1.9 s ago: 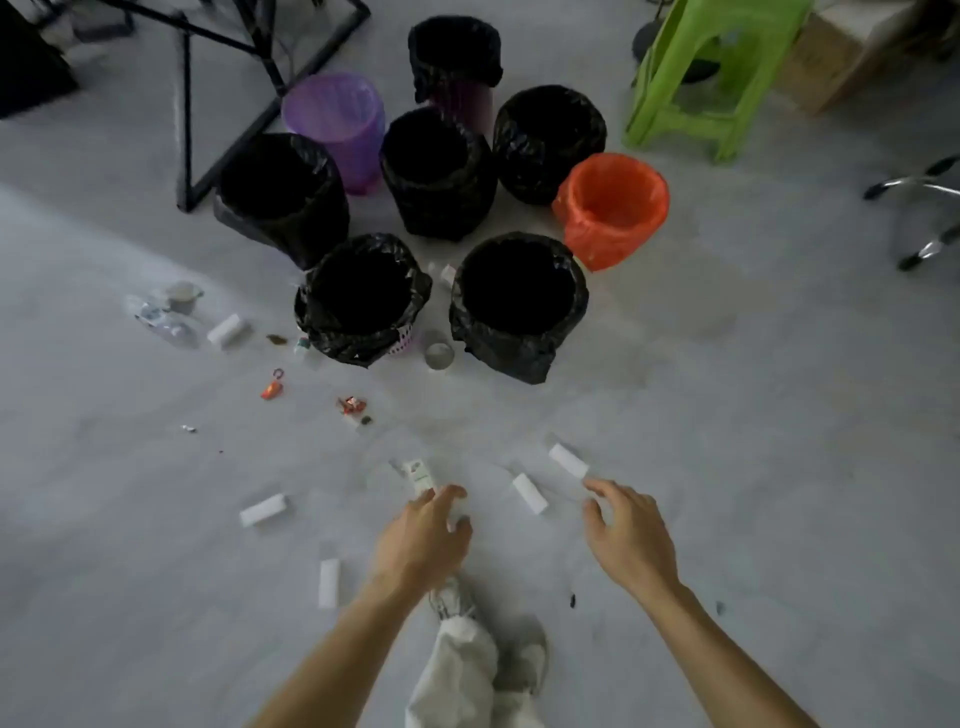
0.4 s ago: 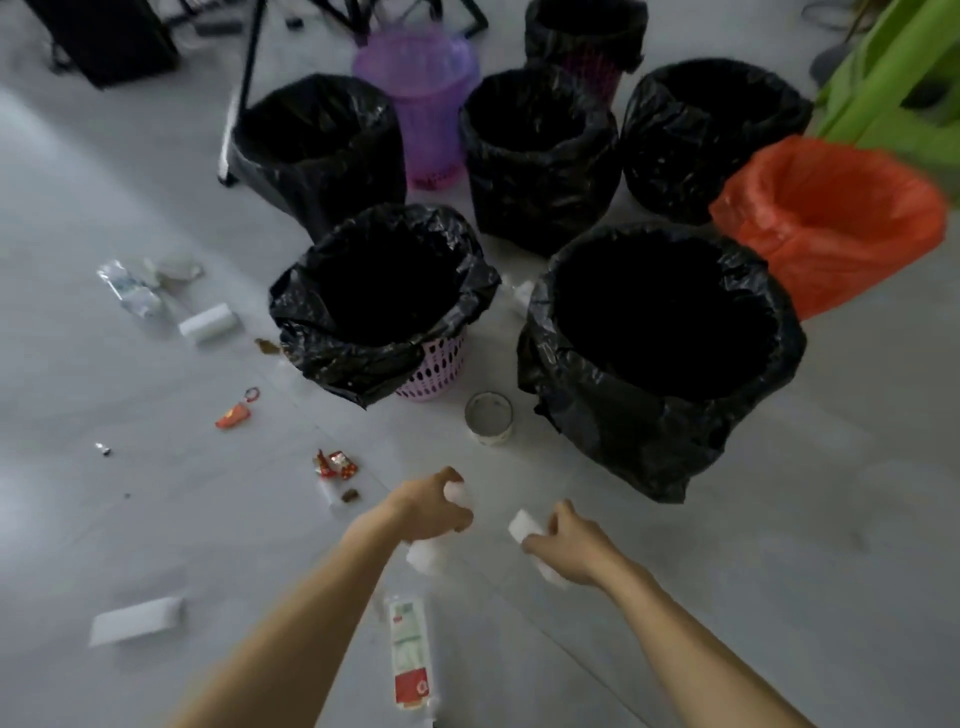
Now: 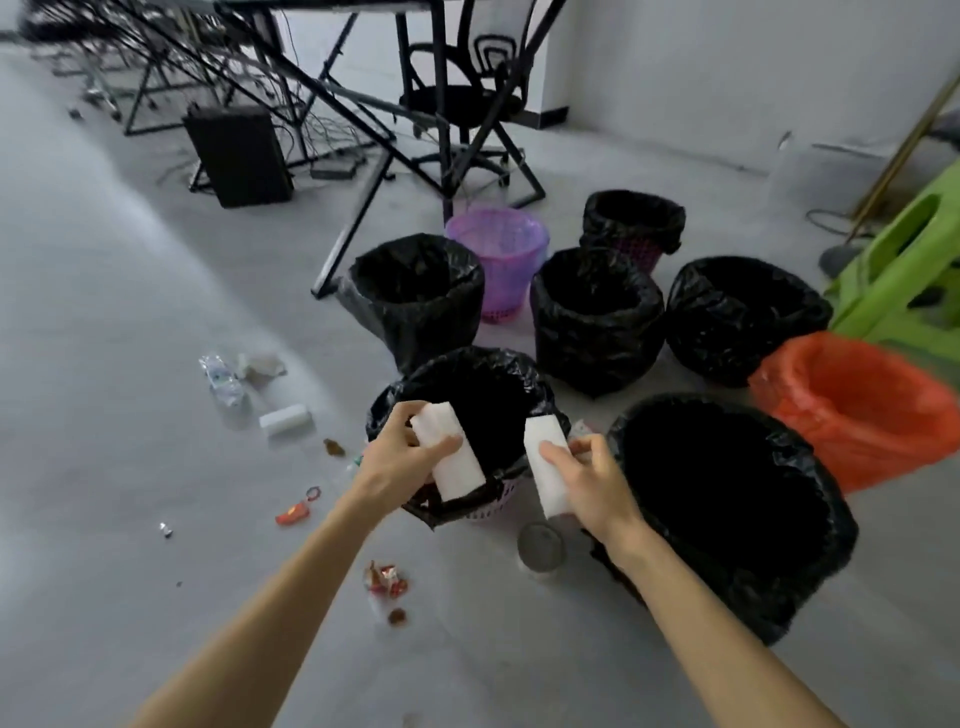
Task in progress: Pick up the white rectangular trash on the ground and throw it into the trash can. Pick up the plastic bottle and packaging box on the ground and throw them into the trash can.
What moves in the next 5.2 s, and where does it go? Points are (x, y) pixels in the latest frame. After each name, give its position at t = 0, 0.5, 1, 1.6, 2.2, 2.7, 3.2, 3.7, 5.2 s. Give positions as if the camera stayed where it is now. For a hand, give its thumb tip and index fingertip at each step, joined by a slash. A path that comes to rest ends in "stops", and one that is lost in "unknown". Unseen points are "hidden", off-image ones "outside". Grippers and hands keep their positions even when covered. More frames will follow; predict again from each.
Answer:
white foam block: (449, 450) (440, 432) (467, 462) (467, 462) (467, 462) (467, 462) (467, 462) hidden hidden
white foam block: (549, 465) (512, 422) (476, 438) (476, 438) (476, 438) (476, 438) (476, 438) hidden hidden
white foam block: hidden hidden hidden hidden outside (377, 425) (431, 417) (441, 446) (441, 446)
clear tea bottle with red and white label: outside outside outside outside (399, 681) (507, 424) (513, 415) (476, 438) (476, 438)
short round white container: (540, 548) (540, 548) (540, 548) (540, 548) (540, 548) (540, 548) (540, 548) hidden (468, 490)
crumpled red wrapper: (386, 579) (386, 579) (386, 579) (386, 579) (386, 579) (386, 579) (386, 579) (386, 579) (352, 469)
left hand: (459, 437)/(433, 411) (438, 415)/(400, 388) (376, 551)/(376, 539) outside outside (396, 444)/(362, 413) (452, 414)/(406, 399) (395, 495)/(396, 484) (376, 463)/(377, 457)
right hand: (542, 441)/(560, 455) (527, 407)/(523, 417) (473, 536)/(478, 545) outside (386, 727)/(386, 636) (489, 434)/(516, 403) (499, 386)/(520, 392) (492, 495)/(486, 474) (477, 492)/(460, 465)

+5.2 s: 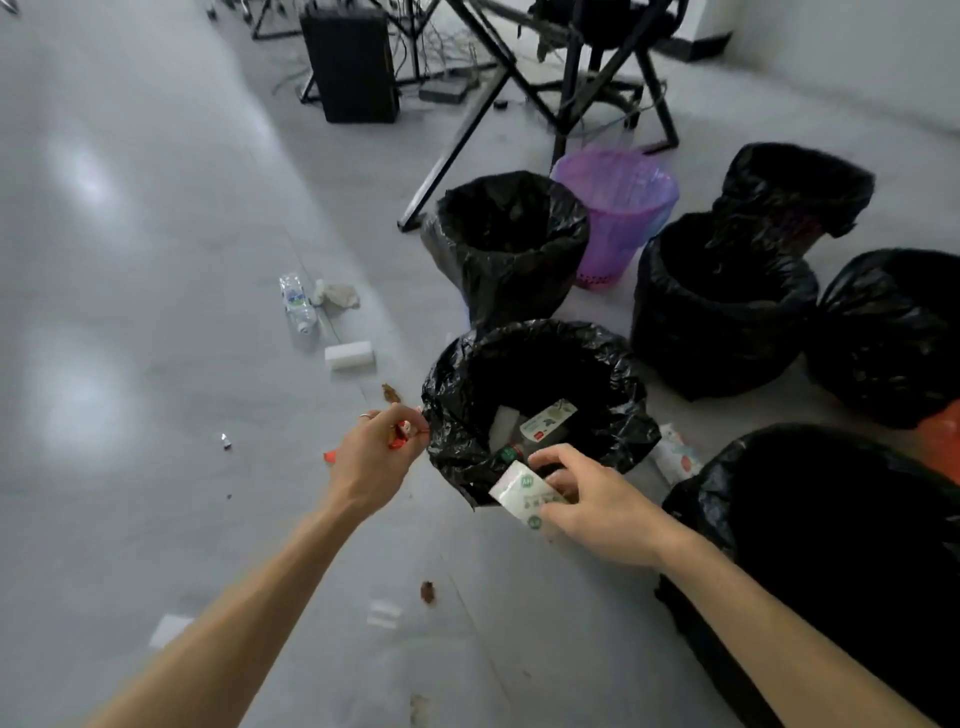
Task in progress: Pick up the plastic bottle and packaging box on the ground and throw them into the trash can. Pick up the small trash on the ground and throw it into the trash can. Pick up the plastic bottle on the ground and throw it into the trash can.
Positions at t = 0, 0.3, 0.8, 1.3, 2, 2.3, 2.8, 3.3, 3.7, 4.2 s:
white foam block: (171, 630) (171, 630) (171, 630) (171, 630) (275, 660) (339, 568) (501, 370) (517, 397) hidden hidden
short round white container: (526, 497) (558, 394) hidden hidden hidden hidden hidden hidden hidden hidden
crumpled red wrapper: (399, 435) (502, 381) hidden hidden hidden hidden hidden hidden hidden hidden
small clear plastic piece: (384, 614) (384, 614) (384, 614) (384, 614) (394, 622) (417, 567) (591, 364) hidden hidden hidden
small brown lump: (427, 593) (427, 593) (427, 593) (427, 593) (422, 620) hidden hidden hidden hidden hidden
plastic bottle with white and blue label: (675, 455) (675, 455) (675, 455) (675, 455) (675, 455) (675, 455) (675, 455) (675, 455) (675, 455) (653, 426)
left hand: (426, 436)/(428, 430) (512, 388)/(525, 370) (335, 507)/(345, 495) (202, 669)/(190, 633) (279, 675)/(266, 648) (342, 588)/(328, 560) (505, 391)/(502, 346) (489, 388)/(503, 326) (593, 353)/(605, 304) (636, 353)/(615, 351)
right hand: (538, 507)/(523, 466) (582, 401)/(555, 365) (453, 496)/(437, 485) (394, 603)/(407, 571) (410, 628)/(412, 632) (430, 566)/(430, 576) (580, 384)/(575, 382) (607, 389)/(615, 376) (676, 382)/(706, 389) (651, 435)/(671, 413)

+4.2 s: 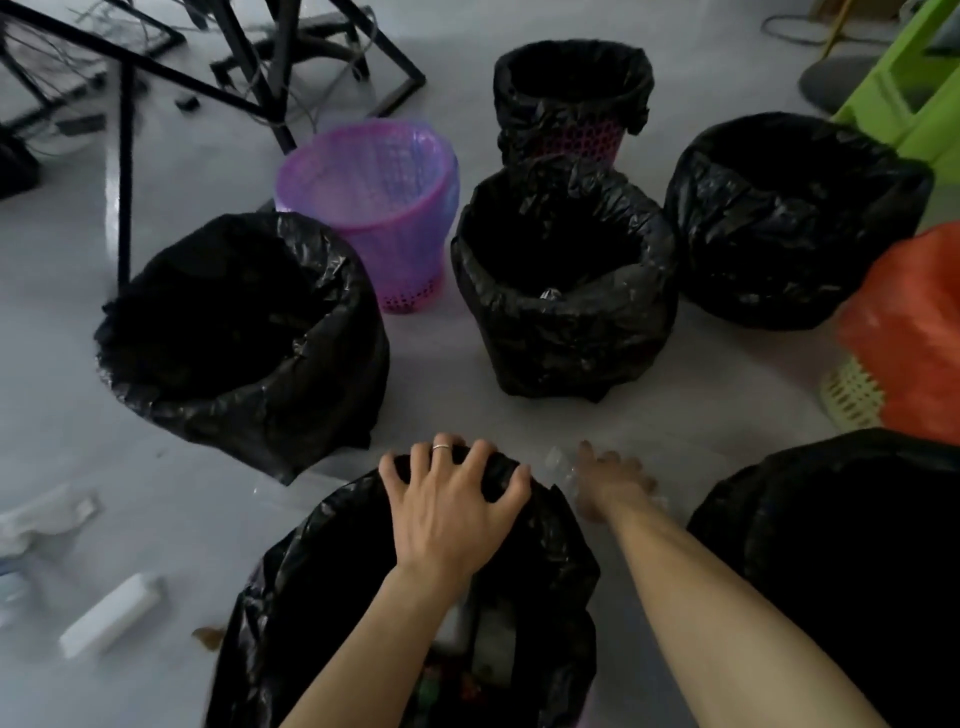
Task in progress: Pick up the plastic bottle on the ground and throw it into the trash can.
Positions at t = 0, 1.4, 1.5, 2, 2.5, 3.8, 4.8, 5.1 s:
plastic bottle with white and blue label: (578, 477) (490, 692) stops
clear tea bottle with red and white label: (273, 635) (273, 635) (273, 635) (273, 635) (273, 635) (53, 715) (449, 654) (461, 590)
clear tea bottle with white cap: (294, 517) (294, 517) (294, 517) (294, 517) (294, 505) (152, 628) (554, 692) (538, 676)
pink trash can with black liner: (408, 608) (533, 607) (540, 606) (527, 571) stops
left hand: (523, 466)/(492, 456) (304, 716)/(305, 646) (289, 710)/(308, 651) (140, 655)/(140, 621) (268, 684)/(231, 623) outside outside outside/(506, 672)
right hand: (583, 495)/(587, 444) (363, 710)/(331, 628) (371, 691)/(319, 628) (279, 549)/(275, 494) (331, 521)/(343, 502) (157, 591)/(191, 575) (604, 655)/(650, 634) (517, 705)/(533, 663)

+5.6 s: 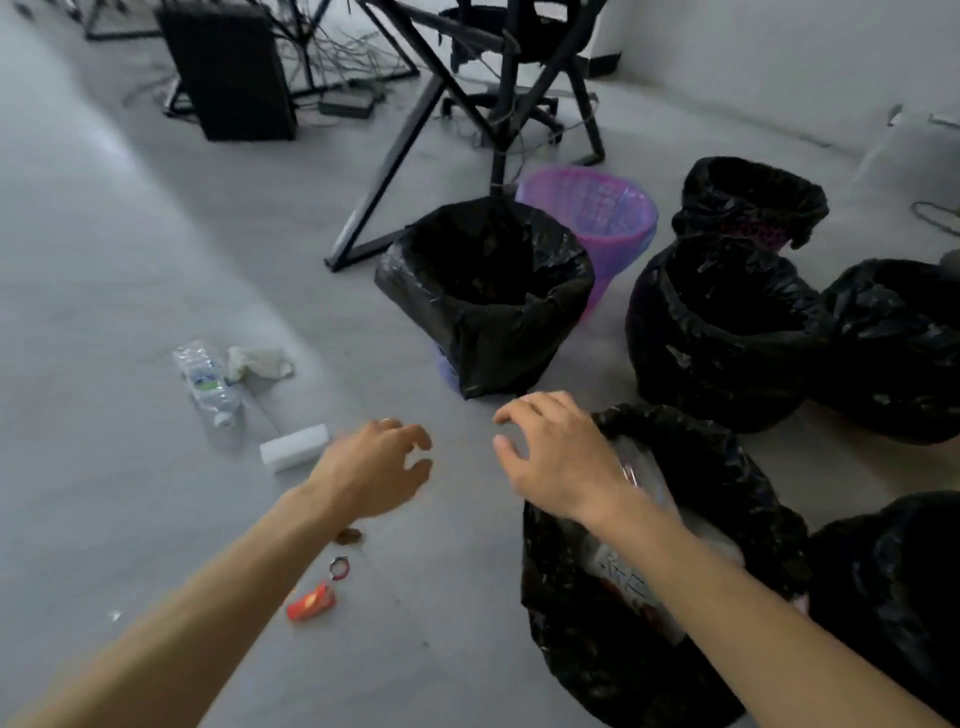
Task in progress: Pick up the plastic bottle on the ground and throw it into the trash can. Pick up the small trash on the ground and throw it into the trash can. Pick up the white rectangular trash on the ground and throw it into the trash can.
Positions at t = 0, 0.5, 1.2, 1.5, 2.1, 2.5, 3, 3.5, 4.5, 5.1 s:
white foam block: (294, 446) (294, 446) (294, 446) (294, 446) (294, 446) (294, 446) (294, 446) (294, 446) (294, 446) (327, 523)
orange wrapper: (310, 603) (310, 603) (310, 635) (292, 643) (269, 644) (292, 524) (561, 469) (600, 534) stops
small red ring: (339, 567) (339, 567) (334, 573) (339, 576) (366, 604) (386, 472) (651, 456) hidden hidden hidden
brown leaf-shaped scrap: (348, 536) (348, 536) hidden hidden hidden hidden (675, 498) hidden hidden hidden
tiny silver scrap: (115, 615) (115, 615) (115, 615) (115, 615) (115, 615) (115, 615) (115, 615) (115, 615) (115, 615) (154, 614)
left hand: (434, 455)/(435, 437) (183, 591)/(176, 574) (286, 633)/(291, 613) (269, 642)/(266, 625) (257, 638)/(252, 642) (293, 522)/(281, 531) (576, 474)/(564, 470) (506, 481)/(513, 467) (129, 616)/(115, 600) (126, 620)/(139, 620)
right hand: (500, 435)/(500, 419) (340, 547)/(344, 524) (323, 586)/(320, 554) (334, 575)/(343, 567) (360, 597)/(380, 581) (377, 477)/(383, 468) (651, 456)/(656, 458) (606, 456)/(600, 440) (283, 501)/(287, 449) (311, 553)/(305, 511)

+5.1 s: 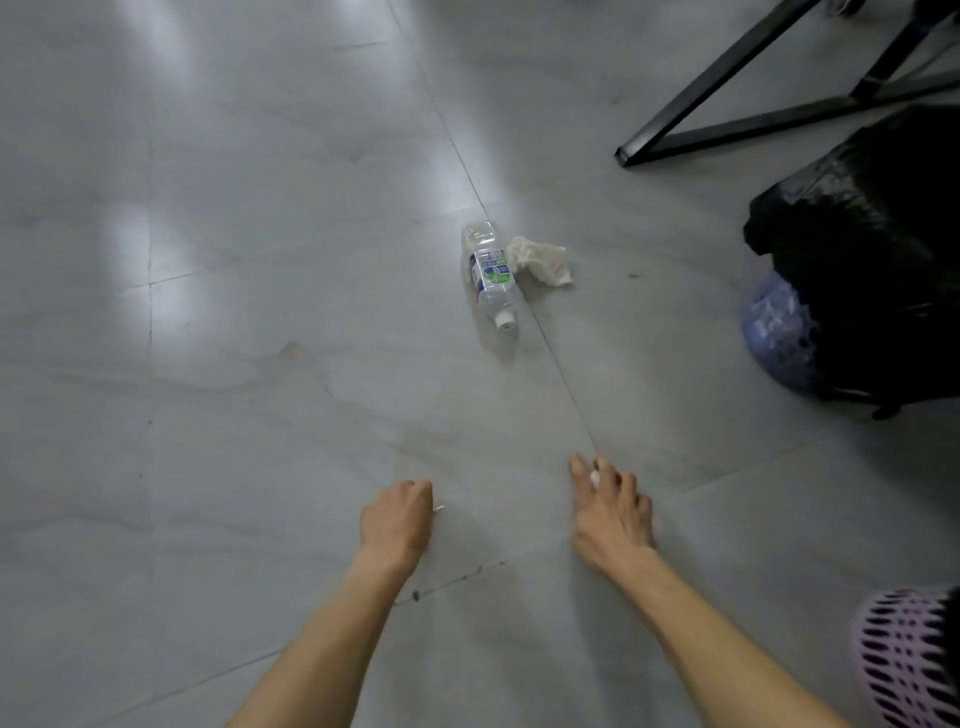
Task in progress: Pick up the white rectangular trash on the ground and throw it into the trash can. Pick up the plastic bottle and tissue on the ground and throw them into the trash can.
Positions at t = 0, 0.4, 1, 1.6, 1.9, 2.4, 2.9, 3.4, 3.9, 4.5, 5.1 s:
white foam block: (597, 479) (758, 598) outside outside stops
tiny silver scrap: (438, 507) (681, 516) hidden hidden hidden hidden hidden hidden hidden hidden hidden
water bottle with blue-green label: (490, 275) (490, 275) (490, 275) (490, 275) (490, 275) (490, 275) (497, 280) (556, 365) outside outside outside
crumpled white tissue: (540, 260) (540, 260) (540, 260) (540, 260) (540, 260) (540, 260) (558, 314) (633, 455) outside outside outside
left hand: (414, 502)/(419, 503) (663, 506)/(657, 511) outside (845, 408)/(835, 392) (508, 304)/(497, 283) (527, 265)/(511, 227) (520, 282)/(514, 240) (579, 383)/(600, 337) outside outside outside
right hand: (585, 509)/(579, 457) (773, 534)/(753, 520) outside outside (667, 340)/(653, 311) (557, 278)/(549, 231) (560, 345)/(558, 323) (672, 451)/(657, 447) outside outside outside

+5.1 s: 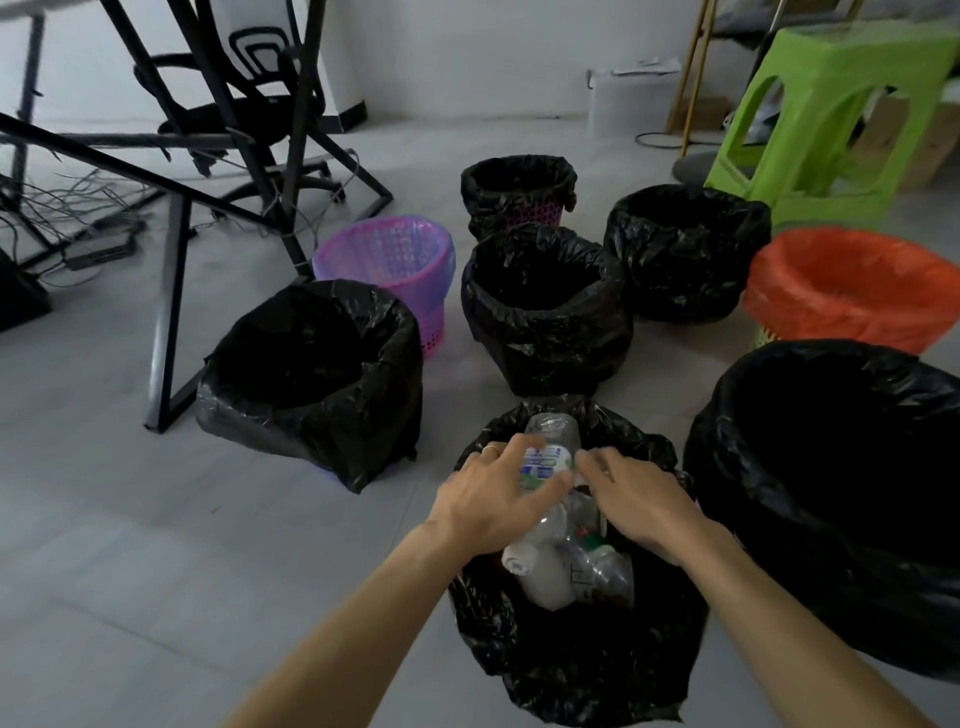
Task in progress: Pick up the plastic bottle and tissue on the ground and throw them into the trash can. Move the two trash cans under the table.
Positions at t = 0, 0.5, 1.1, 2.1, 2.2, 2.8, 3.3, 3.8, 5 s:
water bottle with blue-green label: (543, 473) (529, 504) (486, 525) stops
crumpled white tissue: (593, 452) (596, 459) (572, 475) stops
pink trash can with black liner: (578, 558) (578, 558) (578, 558) (511, 532) (468, 501) outside outside outside outside
blue trash can with black liner: (314, 380) (314, 380) (314, 380) (275, 447) (205, 456) outside hidden hidden outside
left hand: (569, 474)/(546, 445) (552, 476)/(482, 469) (417, 455)/(417, 481) (186, 470)/(184, 484) (80, 488)/(67, 506) unknown
right hand: (580, 454)/(589, 461) (558, 478)/(558, 493) (555, 497)/(559, 490) (513, 602)/(560, 583) (467, 551)/(515, 539) outside outside outside outside

